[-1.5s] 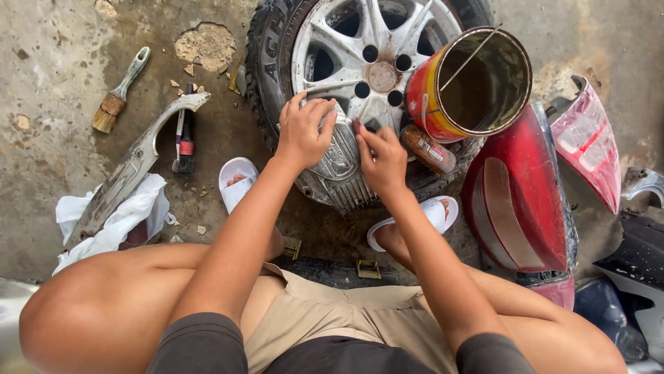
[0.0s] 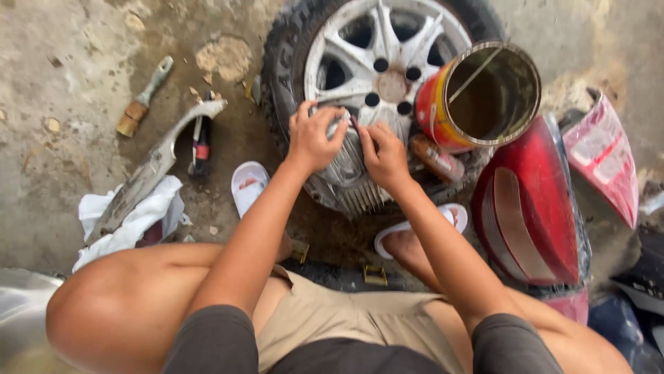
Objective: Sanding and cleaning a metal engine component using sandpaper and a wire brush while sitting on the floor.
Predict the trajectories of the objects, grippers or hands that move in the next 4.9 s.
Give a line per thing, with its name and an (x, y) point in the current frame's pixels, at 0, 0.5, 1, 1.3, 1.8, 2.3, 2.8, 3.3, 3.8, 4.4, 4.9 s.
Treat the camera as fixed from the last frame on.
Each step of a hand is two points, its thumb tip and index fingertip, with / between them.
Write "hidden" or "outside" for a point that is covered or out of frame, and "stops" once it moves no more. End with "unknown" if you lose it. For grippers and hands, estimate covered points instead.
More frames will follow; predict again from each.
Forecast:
small dark piece of sandpaper: (355, 123) (360, 133) (368, 151) (365, 137) (372, 147) (370, 141) (360, 118) (381, 172) hidden hidden (388, 158)
left hand: (345, 123)/(343, 115) (343, 119)/(340, 114) (346, 119)/(342, 113) (346, 119)/(344, 114) (347, 118)/(343, 109) (350, 118)/(347, 111) (351, 120)/(346, 111) (350, 120)/(334, 105) stops
right hand: (363, 130)/(357, 134) (367, 141)/(358, 143) (377, 159)/(365, 157) (371, 146)/(363, 148) (377, 159)/(373, 142) (373, 153)/(373, 136) (362, 128)/(363, 115) (384, 180)/(387, 166) (352, 143)/(358, 111) (349, 152)/(359, 114) (357, 184)/(370, 140)

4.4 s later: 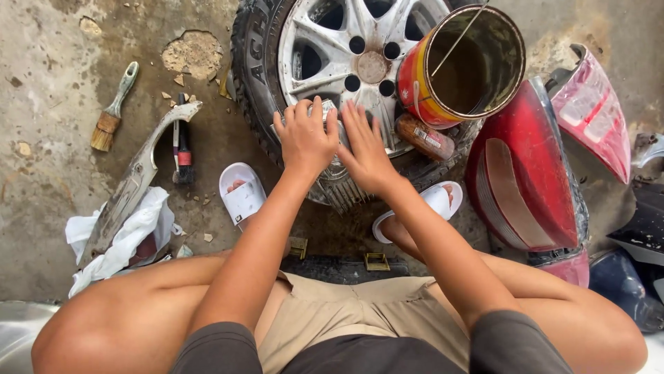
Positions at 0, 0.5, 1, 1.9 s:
left hand: (332, 111)/(317, 100) (334, 112)/(319, 99) (341, 114)/(319, 102) (340, 122)/(323, 102)
right hand: (336, 148)/(342, 108) (347, 183)/(355, 135) (345, 184)/(358, 138) (360, 139)/(354, 111)

